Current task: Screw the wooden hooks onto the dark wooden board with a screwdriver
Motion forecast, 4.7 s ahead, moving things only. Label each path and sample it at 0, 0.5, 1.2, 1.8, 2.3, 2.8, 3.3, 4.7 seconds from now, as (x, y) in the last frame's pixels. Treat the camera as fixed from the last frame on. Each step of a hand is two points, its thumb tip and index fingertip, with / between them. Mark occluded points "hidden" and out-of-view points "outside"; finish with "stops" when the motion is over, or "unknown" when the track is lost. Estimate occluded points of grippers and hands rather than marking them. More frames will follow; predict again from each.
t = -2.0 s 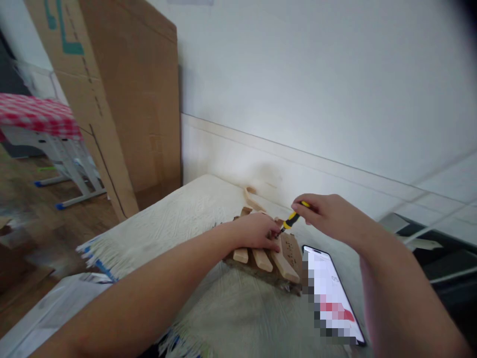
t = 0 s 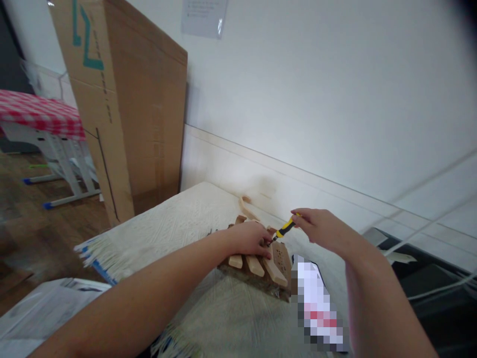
right hand: (290, 214)/(290, 220) (287, 216)/(290, 228) (285, 215)/(289, 221) (285, 217)/(282, 212) (287, 217)/(282, 220) (282, 218)/(279, 212) (283, 220)/(283, 208) (285, 217)/(300, 236)

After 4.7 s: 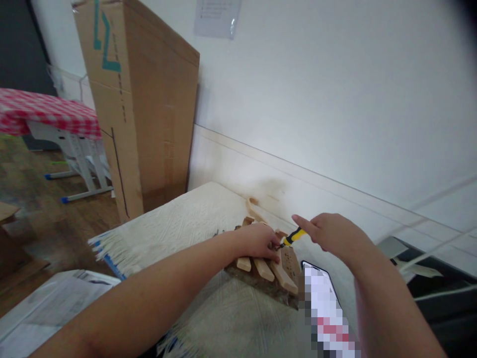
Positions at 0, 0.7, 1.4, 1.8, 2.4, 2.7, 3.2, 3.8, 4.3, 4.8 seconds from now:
yellow and black screwdriver: (296, 235) (295, 233) (293, 232) (308, 222) (311, 214) (315, 214) (325, 214) (327, 215) (324, 222) (311, 236)
small metal screw: hidden hidden hidden hidden hidden hidden (253, 192) (287, 255) (287, 258) (287, 260)
left hand: (281, 262)/(274, 254) (281, 262)/(275, 253) (280, 262)/(275, 253) (281, 223)/(278, 230) (223, 243)/(225, 241) (225, 242)/(226, 241) (252, 196)/(249, 197) (286, 261)/(287, 259) (284, 263)/(285, 262) (279, 266)/(287, 269)
right hand: (296, 220)/(312, 241) (295, 219)/(296, 228) (292, 225)/(301, 237) (309, 212)/(318, 230) (317, 208)/(325, 224) (322, 207)/(330, 224) (332, 205)/(336, 220) (336, 205)/(340, 221) (328, 211)/(341, 233) (312, 225)/(327, 242)

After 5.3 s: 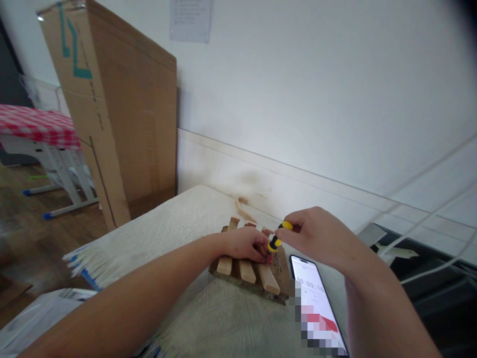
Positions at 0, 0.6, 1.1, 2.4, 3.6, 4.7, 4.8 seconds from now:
yellow and black screwdriver: (279, 236) (278, 240) (280, 246) (282, 235) (277, 230) (280, 238) (280, 238)
left hand: (262, 264)/(270, 264) (261, 263)/(270, 264) (263, 263)/(269, 263) (266, 263)/(270, 264) (269, 259)/(269, 261) (273, 261)/(272, 261) (272, 262)/(267, 258)
right hand: (278, 230)/(299, 244) (276, 231)/(296, 245) (280, 239)/(301, 254) (278, 227)/(282, 230) (283, 227)/(277, 220) (278, 222)/(292, 239) (277, 219)/(293, 238)

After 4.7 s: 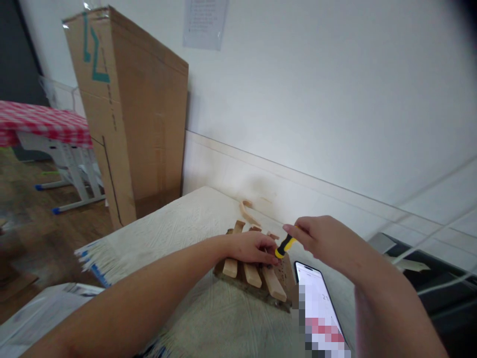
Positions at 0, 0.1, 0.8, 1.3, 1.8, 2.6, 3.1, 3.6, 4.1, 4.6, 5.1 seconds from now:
yellow and black screwdriver: (287, 243) (287, 243) (287, 242) (284, 240) (289, 244) (283, 242) (284, 243) (287, 246) (288, 253) (288, 253) (322, 224)
left hand: (279, 266)/(278, 266) (278, 267)/(272, 262) (275, 263)/(275, 266) (276, 267)/(273, 268) (276, 267)/(278, 268) (276, 267)/(275, 267) (277, 267)/(275, 264) (276, 266)/(275, 265) (275, 265)/(276, 266) (273, 263)/(275, 266) (268, 241)/(274, 246)
right hand: (286, 226)/(299, 245) (284, 224)/(300, 243) (284, 229)/(289, 237) (282, 228)/(298, 240) (287, 225)/(307, 245) (284, 229)/(292, 244) (281, 233)/(295, 245) (281, 234)/(297, 249) (283, 236)/(302, 255) (282, 235)/(301, 256) (339, 214)/(343, 226)

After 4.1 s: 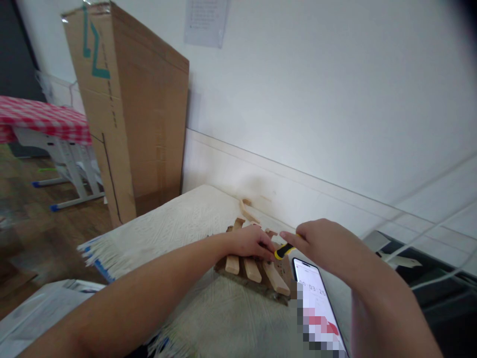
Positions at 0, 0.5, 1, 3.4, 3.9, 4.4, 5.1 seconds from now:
yellow and black screwdriver: (286, 249) (287, 249) (320, 221) hidden (334, 272) (340, 274) (315, 330)
light wooden hook: (246, 212) (246, 212) (246, 212) (246, 212) (243, 207) (231, 204) (284, 260)
left hand: (274, 261)/(274, 262) (272, 259)/(274, 262) (267, 238)/(273, 243) unknown
right hand: (282, 233)/(300, 251) (281, 231)/(299, 252) (336, 211)/(340, 222) unknown

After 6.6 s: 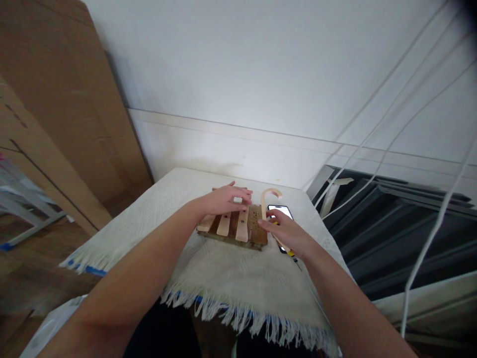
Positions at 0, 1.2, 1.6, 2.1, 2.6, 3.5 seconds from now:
yellow and black screwdriver: (287, 249) (275, 219) (274, 219) (274, 219) (279, 226) (266, 223)
light wooden hook: (265, 206) (259, 219) (259, 218) (259, 217) (254, 217) (254, 217)
left hand: (249, 210)/(253, 209) (250, 220)/(253, 222) (247, 220)/(252, 213) (247, 220)/(254, 212) (227, 178)/(226, 180) (200, 218)/(197, 217)
right hand: (259, 220)/(261, 218) (262, 212)/(261, 212) (261, 216)/(259, 215) (261, 214)/(259, 214) (283, 212)/(280, 203) (274, 211)/(269, 207)

